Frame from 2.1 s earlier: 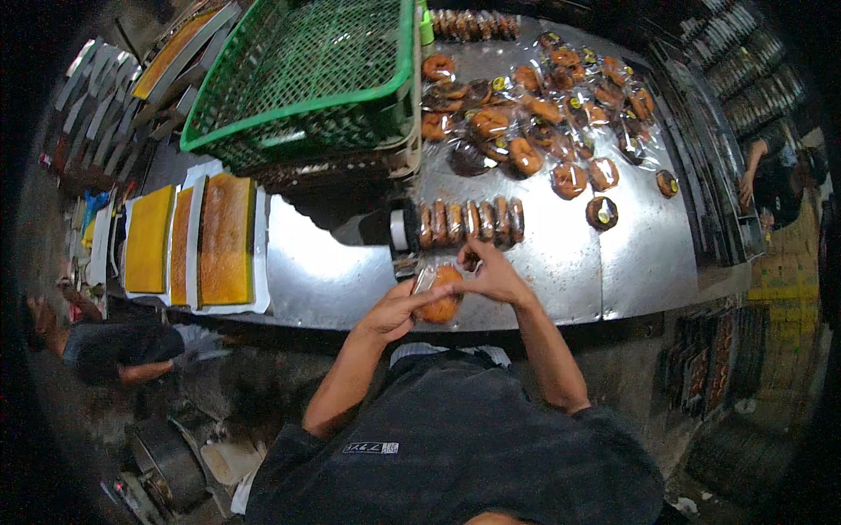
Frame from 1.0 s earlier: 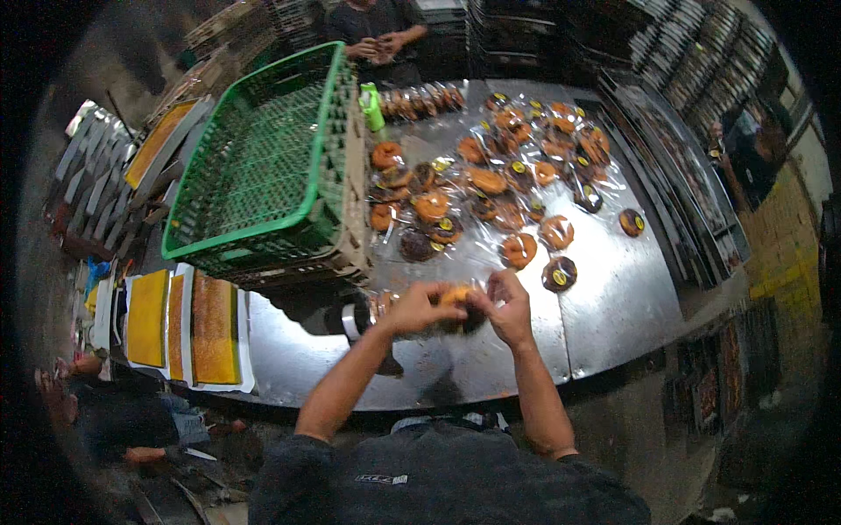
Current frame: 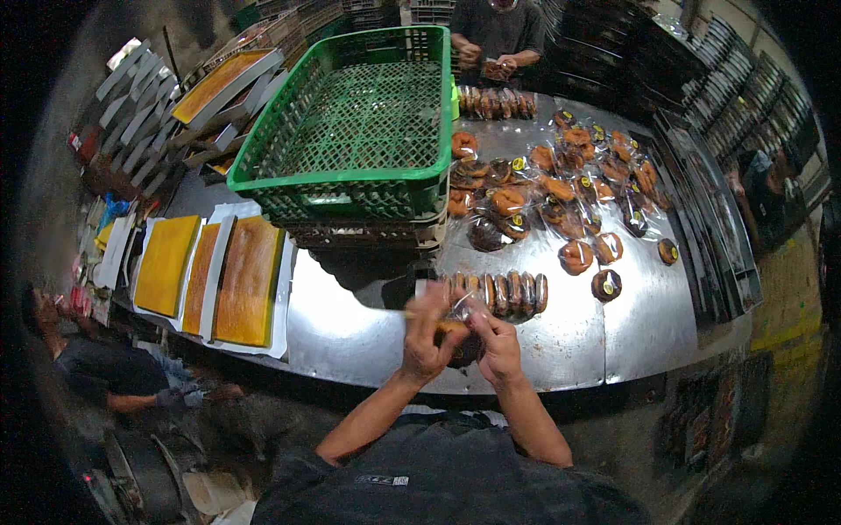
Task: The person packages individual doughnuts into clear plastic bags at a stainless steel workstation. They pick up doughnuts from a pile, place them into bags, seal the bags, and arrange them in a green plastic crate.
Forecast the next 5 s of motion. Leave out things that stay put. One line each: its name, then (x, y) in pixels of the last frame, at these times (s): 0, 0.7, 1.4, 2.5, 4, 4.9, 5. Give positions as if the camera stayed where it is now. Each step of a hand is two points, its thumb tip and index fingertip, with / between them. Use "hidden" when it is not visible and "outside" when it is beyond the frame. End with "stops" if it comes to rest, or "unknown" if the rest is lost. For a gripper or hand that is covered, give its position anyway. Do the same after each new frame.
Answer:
bagged chocolate doughnut: (459, 341) (479, 343) (408, 364) (569, 285) (552, 293) stops
left hand: (454, 315)/(441, 297) (470, 318)/(468, 322) (403, 355)/(414, 347) (502, 267)/(489, 254) (455, 315)/(446, 291) (462, 320)/(462, 326) (450, 330)/(446, 330)
right hand: (470, 317)/(460, 309) (483, 318)/(489, 326) (423, 324)/(429, 331) (551, 302)/(571, 287) (467, 324)/(459, 316) (474, 329)/(479, 335) (458, 344)/(458, 342)

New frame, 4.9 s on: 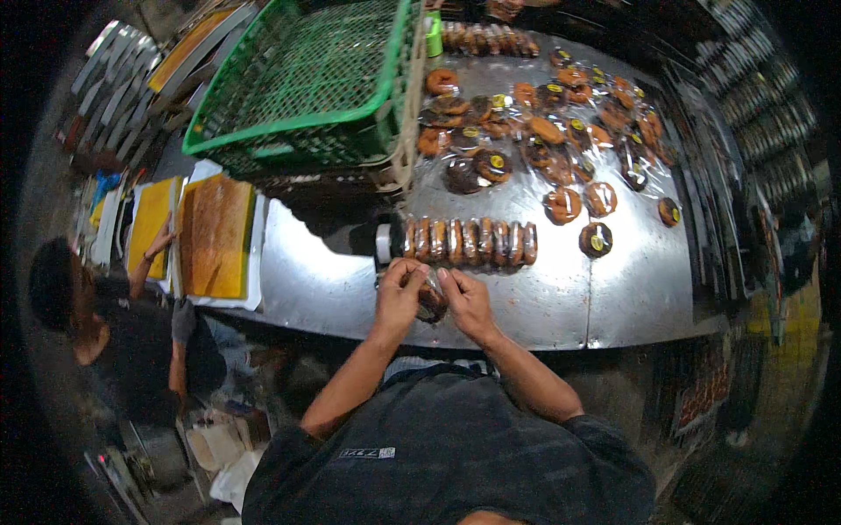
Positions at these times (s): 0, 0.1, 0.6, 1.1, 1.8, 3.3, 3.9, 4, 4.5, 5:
bagged chocolate doughnut: (431, 299) (419, 308) (379, 315) (367, 307) (544, 242) stops
bagged chocolate doughnut: (493, 165) (493, 165) (493, 165) (493, 165) (493, 165) (420, 291) (445, 298) (449, 298) (440, 311) (373, 315)
left hand: (423, 271)/(423, 276) (409, 281)/(405, 281) (364, 305)/(379, 296) (370, 307)/(372, 285) (482, 216)/(475, 207) (410, 254)/(424, 255) (462, 282)/(454, 273) (464, 280)/(457, 273) (439, 277)/(438, 285) (362, 307)/(374, 297)
right hand: (437, 280)/(444, 287) (419, 296)/(421, 293) (388, 271)/(396, 277) (400, 307)/(413, 309) (530, 253)/(547, 242) (456, 268)/(471, 254) (478, 267)/(475, 245) (479, 265)/(481, 245) (452, 280)/(457, 283) (388, 286)/(399, 284)

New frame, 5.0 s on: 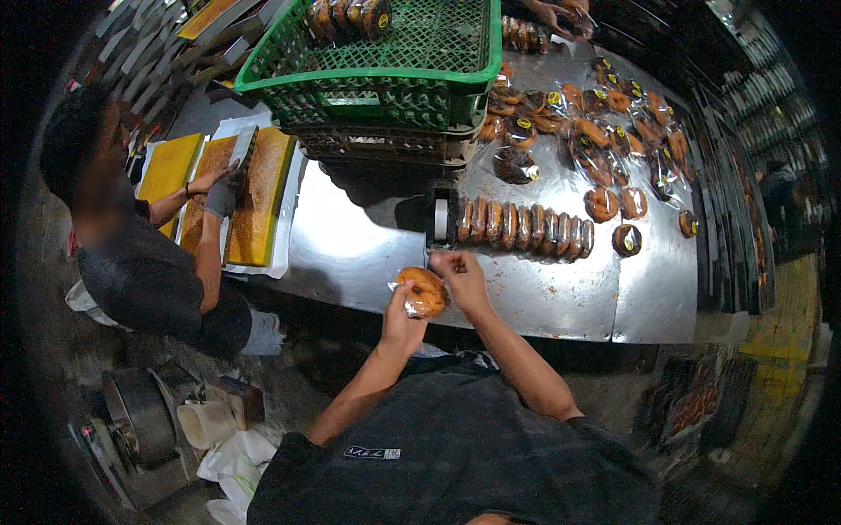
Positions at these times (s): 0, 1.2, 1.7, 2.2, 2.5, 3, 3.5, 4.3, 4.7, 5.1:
bagged doughnut: (562, 235) (562, 235) (562, 233) (597, 131) (314, 25) (291, 69) (291, 69) hidden hidden hidden
bagged chocolate doughnut: (576, 236) (576, 236) (574, 235) (620, 144) (336, 22) (308, 68) (308, 68) hidden hidden hidden
bagged chocolate doughnut: (586, 238) (586, 238) (585, 237) (642, 155) (355, 14) (325, 66) (325, 66) hidden hidden hidden
bagged chocolate doughnut: (422, 291) (532, 274) (595, 239) (660, 162) (375, 7) (342, 67) (342, 67) hidden hidden hidden
bunch of bagged doughnuts: (509, 224) (509, 224) (509, 224) (509, 224) (509, 224) (509, 224) (504, 223) (442, 1) (397, 57) (416, 54)
left hand: (412, 282)/(424, 273) (509, 267)/(517, 260) (565, 247)/(542, 223) (600, 161)/(552, 93) (323, 8)/(294, 18) (325, 78)/(314, 71) (503, 231)/(477, 201) (416, 26)/(356, 4) (386, 26)/(361, 28) (492, 49)/(459, 20)
right hand: (436, 264)/(444, 263) (548, 277)/(556, 257) (573, 238)/(605, 222) (618, 171)/(658, 135) outside (439, 21)/(420, 25) (501, 232)/(543, 207) (451, 39)/outside (404, 78)/(433, 58) (580, 203)/(589, 189)

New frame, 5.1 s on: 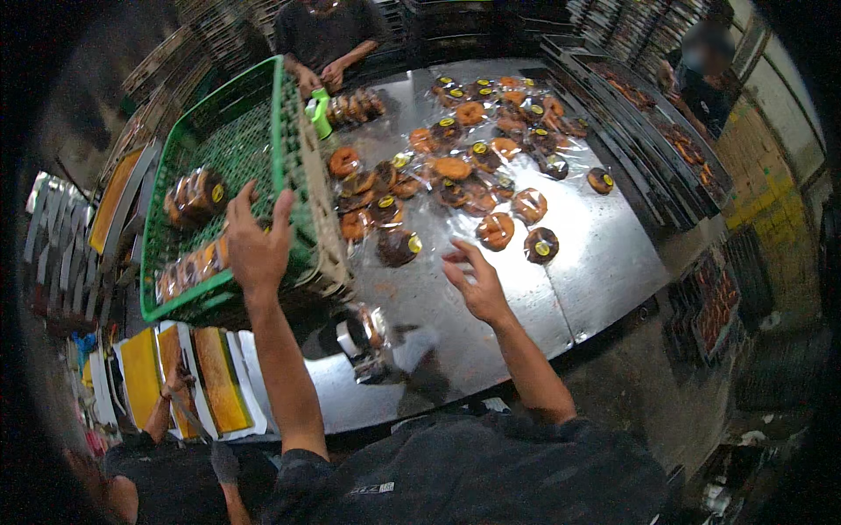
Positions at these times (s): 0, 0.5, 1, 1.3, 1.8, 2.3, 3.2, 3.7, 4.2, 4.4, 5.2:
bagged chocolate doughnut with yellow sticker: hidden hidden (541, 114) (502, 130) (457, 163) stops
bagged chocolate doughnut: hidden (450, 169) (450, 169) (450, 169) (450, 169) (405, 271) (398, 351) (437, 352) (427, 354) (421, 380) (362, 400)
left hand: (279, 198)/(244, 188) (260, 219)/(245, 226) (261, 232)/(247, 235) (268, 228)/(254, 235) (282, 212)/(256, 222) (333, 260)/(276, 228) (373, 319)/(391, 313) (439, 342)/(425, 323) (413, 337)/(414, 334) (401, 352)/(404, 354) (351, 391)/(358, 382)
right hand: (448, 269)/(456, 245) (571, 203)/(579, 188) (530, 116)/(547, 104) (498, 140)/(513, 121) (457, 173)/(473, 146) (415, 258)/(416, 253) (422, 311)/(427, 301) (437, 324)/(422, 321) (430, 329)/(430, 324) (413, 346)/(428, 346) (358, 367)/(367, 365)

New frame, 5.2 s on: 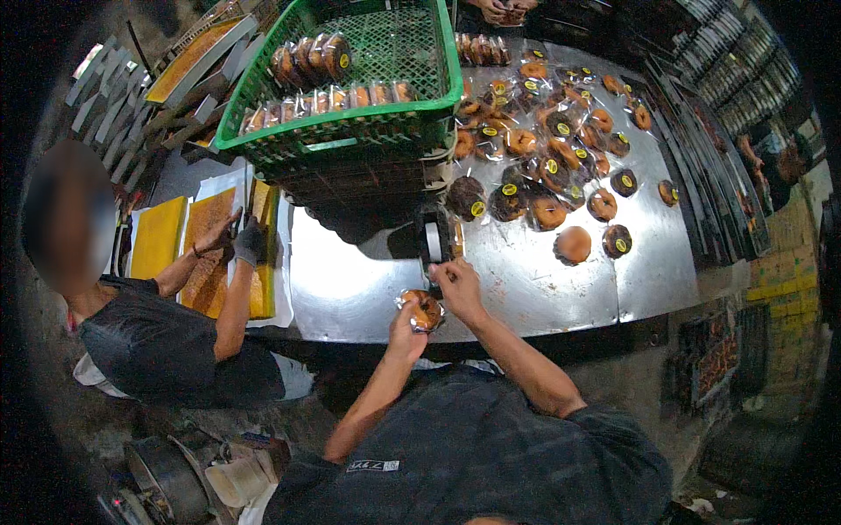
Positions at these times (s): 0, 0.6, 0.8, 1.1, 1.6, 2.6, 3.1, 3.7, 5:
bagged chocolate doughnut: (420, 311) (407, 291) (417, 293) (443, 295) (479, 230) stops
bagged chocolate doughnut: (507, 201) (507, 201) (507, 201) (507, 201) (507, 201) (532, 249) (496, 286) (488, 293) (427, 312)
left hand: (412, 299)/(420, 293) (415, 293)/(410, 271) (425, 298)/(420, 273) (456, 313)/(451, 279) (407, 240)/(407, 242) (539, 242)/(525, 218) (494, 242)/(505, 248) (499, 274)/(492, 272) (408, 305)/(423, 296)
right hand: (429, 275)/(436, 277) (458, 301)/(466, 308) (466, 300)/(477, 308) (448, 305)/(462, 308) (469, 250)/(489, 224) (542, 244)/(543, 231) (532, 261)/(544, 248) (516, 256)/(510, 246) (434, 269)/(440, 274)

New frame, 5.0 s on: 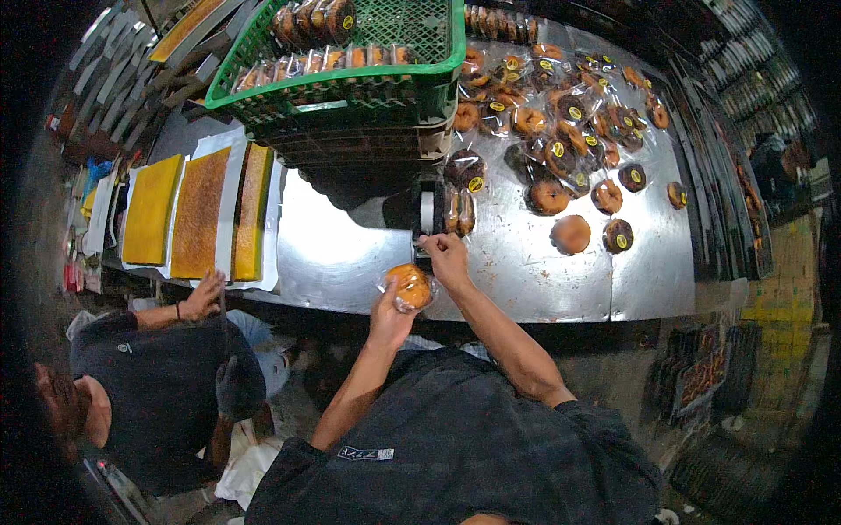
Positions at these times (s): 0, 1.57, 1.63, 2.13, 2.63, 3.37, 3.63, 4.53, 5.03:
bagged chocolate doughnut: (409, 287) (436, 305) (437, 305) (474, 219) (477, 217) (484, 214) stops
bagged dark chocolate doughnut: (464, 171) (464, 171) (464, 171) (456, 167) (535, 209) (450, 264) (458, 261) (472, 271) (424, 293)
left hand: (389, 279)/(407, 270) (432, 285)/(444, 283) (424, 271)/(441, 276) (470, 181)/(466, 153) (524, 238)/(555, 179) (438, 221)/(453, 228) (451, 209)/(434, 188) (471, 239)/(469, 244) (414, 280)/(421, 264)
right hand: (420, 243)/(426, 248) (442, 306)/(451, 276) (441, 310)/(447, 280) (459, 239)/(483, 213) (530, 206)/(530, 191) (478, 235)/(493, 212) (468, 236)/(460, 231) (480, 241)/(488, 244) (435, 272)/(443, 265)

